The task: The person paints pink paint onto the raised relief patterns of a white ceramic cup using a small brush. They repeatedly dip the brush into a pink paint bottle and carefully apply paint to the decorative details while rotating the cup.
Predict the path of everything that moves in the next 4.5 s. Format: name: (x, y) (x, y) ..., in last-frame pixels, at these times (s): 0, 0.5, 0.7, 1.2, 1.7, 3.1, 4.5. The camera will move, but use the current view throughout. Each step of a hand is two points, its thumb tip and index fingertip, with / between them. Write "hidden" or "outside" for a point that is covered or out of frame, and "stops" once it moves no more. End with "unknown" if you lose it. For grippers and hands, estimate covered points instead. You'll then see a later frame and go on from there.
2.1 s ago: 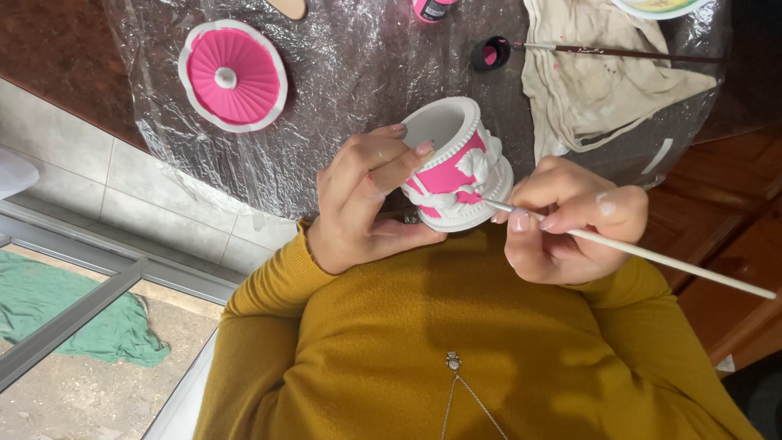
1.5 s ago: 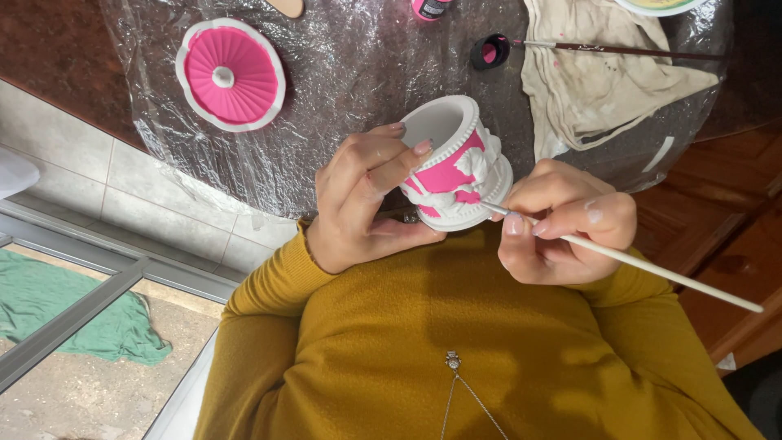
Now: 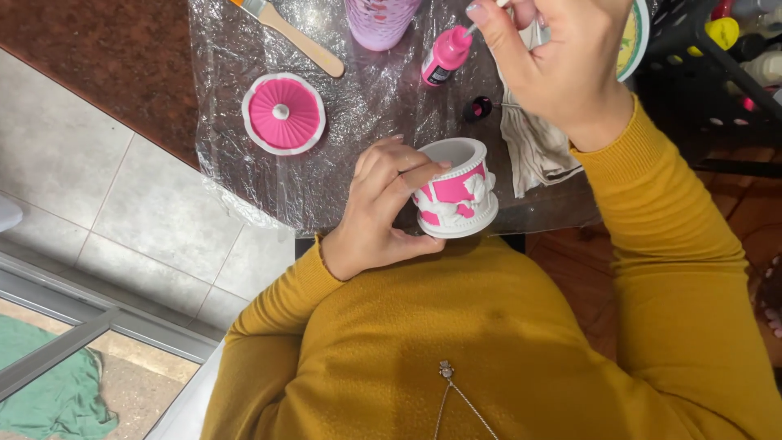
white and pink ceramic cup: (455, 188) (452, 183) (451, 181) (447, 174) (438, 172) stops
thin white-handled paintbrush: (494, 9) (597, 96) (649, 140) (580, 227) (553, 257) (558, 238) (557, 242)
left hand: (453, 233)/(441, 168) (451, 230)/(437, 164) (450, 233)/(436, 162) (436, 227)/(442, 157) (430, 225)/(437, 152) (436, 212)/(438, 155) (437, 211)/(438, 156)

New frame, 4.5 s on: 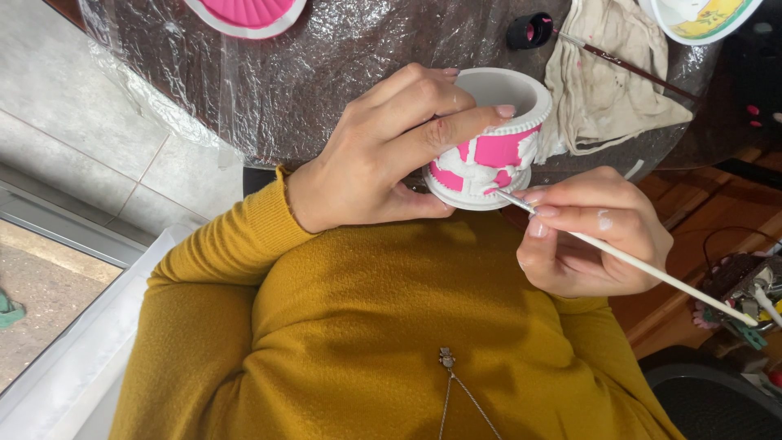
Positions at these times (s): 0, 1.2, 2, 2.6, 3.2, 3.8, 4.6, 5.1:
white and pink ceramic cup: (489, 139) (490, 135) (491, 137) (492, 139) (490, 140) (493, 140) (493, 141) (494, 154)
thin white-handled paintbrush: (624, 257) (587, 277) (583, 276) (621, 284) (612, 272) (619, 265) (629, 273) (772, 241)
left hand: (479, 191)/(502, 111) (476, 200)/(500, 102) (476, 205)/(500, 101) (479, 204)/(501, 104) (478, 204)/(499, 110) (482, 206)/(503, 109) (483, 206)/(503, 113) (490, 192)/(514, 134)
right hand: (539, 210)/(547, 209) (548, 215)/(550, 232) (536, 220)/(539, 229) (550, 231)/(560, 232) (535, 221)/(557, 226) (540, 218)/(562, 222) (546, 224)/(566, 225) (744, 214)/(736, 208)

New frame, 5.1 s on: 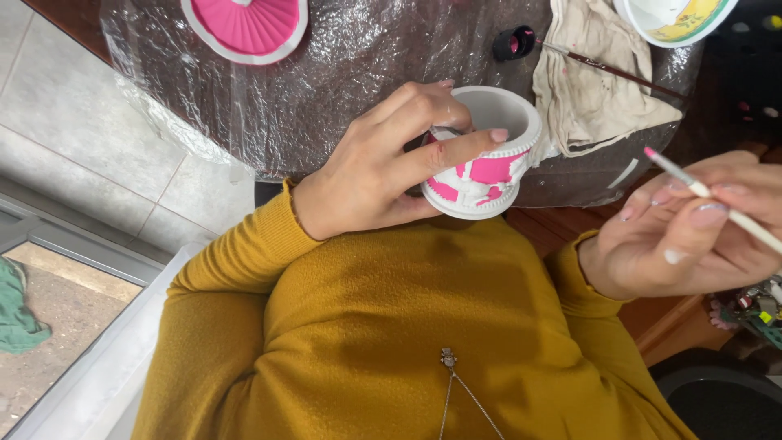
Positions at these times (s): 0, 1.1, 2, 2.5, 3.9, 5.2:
white and pink ceramic cup: (480, 153) (478, 145) (463, 122) stops
thin white-handled paintbrush: (748, 225) outside (578, 264) (564, 251) (563, 250) (632, 184)
left hand: (479, 189)/(496, 133) (465, 208)/(435, 130) (465, 180)/(431, 96) (463, 185)/(434, 100) (463, 183)/(436, 104) (460, 182)/(440, 103)
right hand: (718, 199)/(715, 195) outside (516, 214)/(529, 214) (502, 203)/(519, 203) (500, 201)/(517, 202) (521, 170)/(560, 170)

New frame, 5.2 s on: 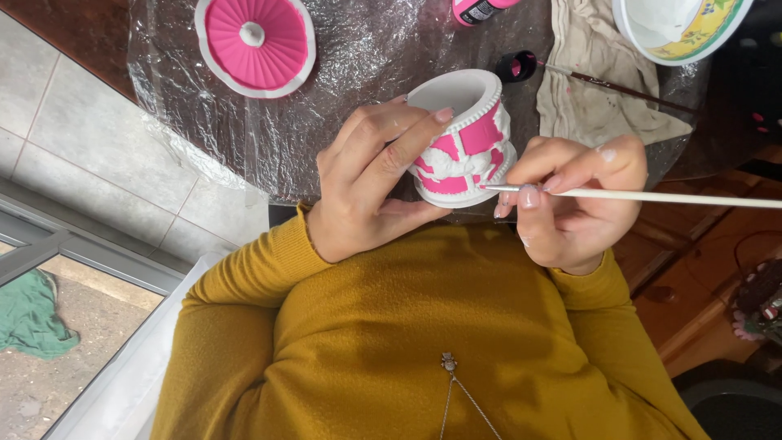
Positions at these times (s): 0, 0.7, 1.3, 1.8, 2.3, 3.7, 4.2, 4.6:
thin white-handled paintbrush: (641, 197) (632, 209) (632, 212) (632, 212) (634, 210) (652, 220) (595, 257) (583, 260)
right hand: (525, 182)/(566, 182) (516, 185)/(557, 186) (517, 185)/(558, 185) (518, 185)/(560, 185) (518, 184)/(561, 185) (558, 190)/(599, 191) (531, 211)/(540, 208) (527, 206)/(549, 211)

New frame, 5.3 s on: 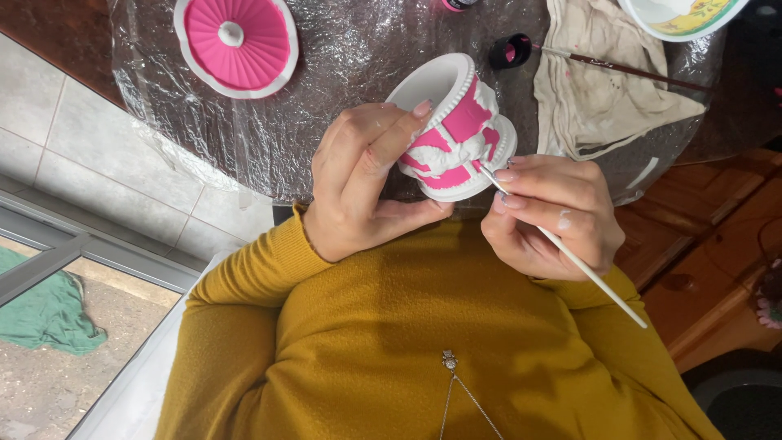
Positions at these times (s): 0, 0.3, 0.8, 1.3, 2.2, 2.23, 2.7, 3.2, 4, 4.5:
white and pink ceramic cup: (453, 128) (452, 128) (451, 130) (461, 135) (455, 150) (454, 150) (455, 151) (456, 153) (455, 154) (468, 149)
thin white-handled paintbrush: (561, 244) (562, 245) (630, 244) (673, 238) (559, 273) (559, 272) (561, 272) (560, 273) (568, 278) (702, 198)
left hand: (457, 195)/(420, 112) (456, 198)/(421, 116) (452, 201)/(419, 115) (461, 196)/(412, 129) (462, 209)/(416, 151) (462, 209)/(416, 151) (461, 209)/(415, 150) (461, 210)/(416, 152) (462, 209)/(416, 153) (459, 210)/(425, 136)
right hand: (503, 191)/(514, 201) (500, 195)/(511, 202) (559, 205)/(570, 200) (606, 199)/(609, 196) (525, 213)/(516, 221) (524, 213)/(517, 221) (524, 214)/(518, 220) (522, 215)/(516, 223) (530, 218)/(520, 226) (650, 162)/(646, 158)

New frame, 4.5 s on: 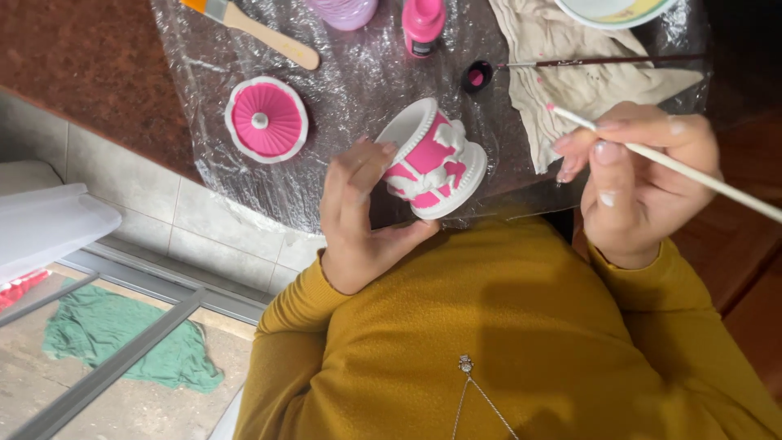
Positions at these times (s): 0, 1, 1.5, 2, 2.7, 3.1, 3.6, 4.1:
white and pink ceramic cup: (433, 159) (423, 169) (408, 166) (407, 160) (411, 155) stops
thin white-handled paintbrush: (672, 164) (741, 57) hidden hidden (550, 235) (527, 250) (522, 249) (533, 250)
left hand: (438, 214)/(389, 156) (431, 222)/(401, 149) (421, 217)/(389, 147) (421, 204)/(385, 143) (426, 199)/(382, 137) stops
right hand: (604, 138)/(608, 134) (645, 58)/(616, 26) unknown

